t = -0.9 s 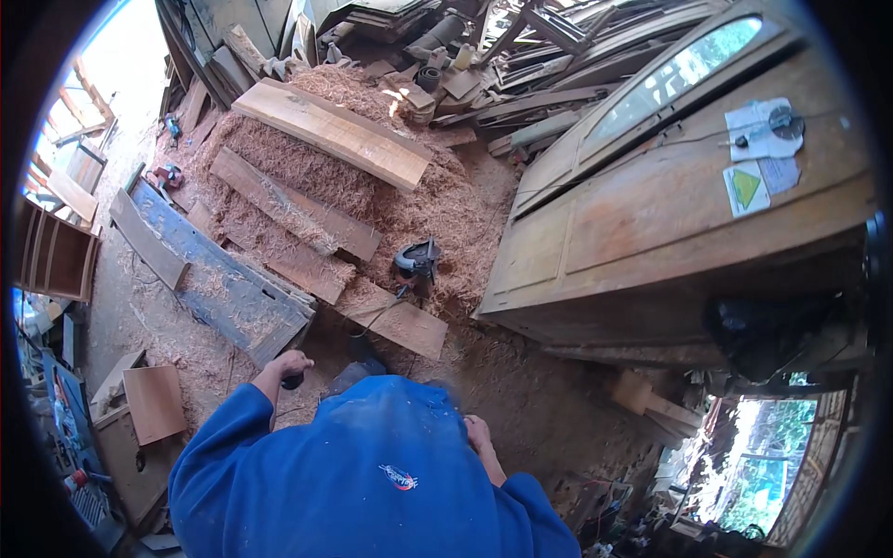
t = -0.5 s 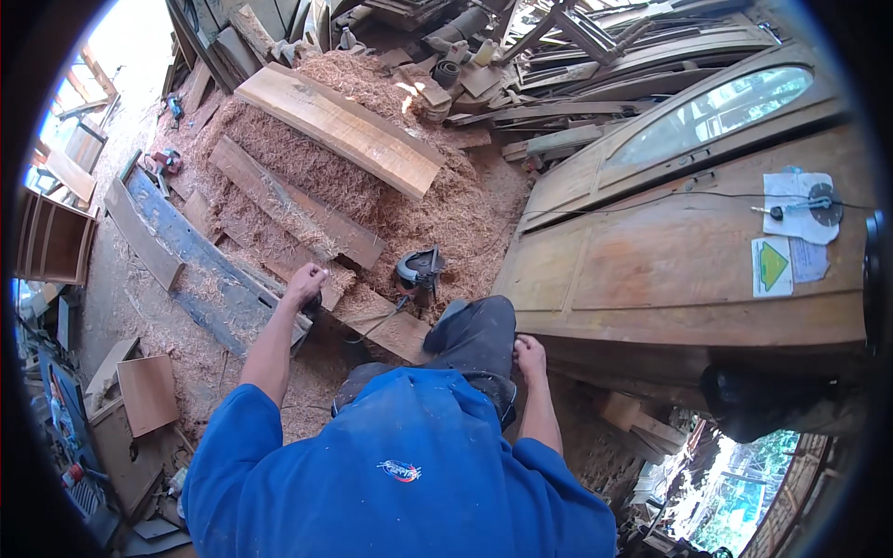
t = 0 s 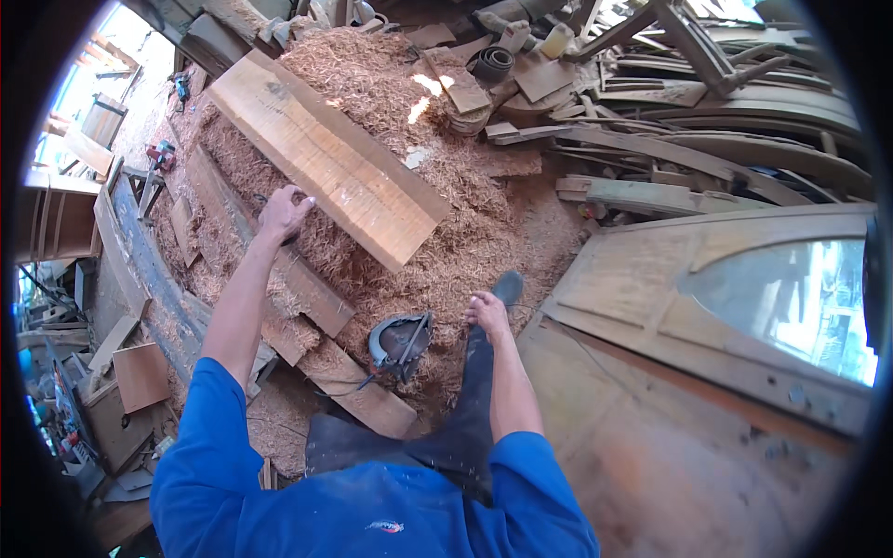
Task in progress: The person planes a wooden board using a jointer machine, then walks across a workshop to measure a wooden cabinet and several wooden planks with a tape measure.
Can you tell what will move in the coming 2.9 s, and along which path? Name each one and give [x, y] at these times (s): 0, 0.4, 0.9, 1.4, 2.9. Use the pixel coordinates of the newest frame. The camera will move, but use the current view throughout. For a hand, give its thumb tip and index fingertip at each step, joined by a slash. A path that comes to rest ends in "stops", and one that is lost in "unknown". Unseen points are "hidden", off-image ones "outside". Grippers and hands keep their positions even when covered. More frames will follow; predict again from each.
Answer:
clump of reddish wood shavings: [477, 212] [477, 212] [484, 216] [427, 239] [429, 206]
left hand: [312, 199]/[298, 193] [313, 163]/[292, 142] [324, 164]/[308, 138] [302, 173]/[289, 146] [313, 173]/[299, 144]
right hand: [469, 299]/[468, 296] [499, 229]/[504, 232] [503, 215]/[507, 219] [439, 234]/[442, 241] [436, 191]/[442, 186]

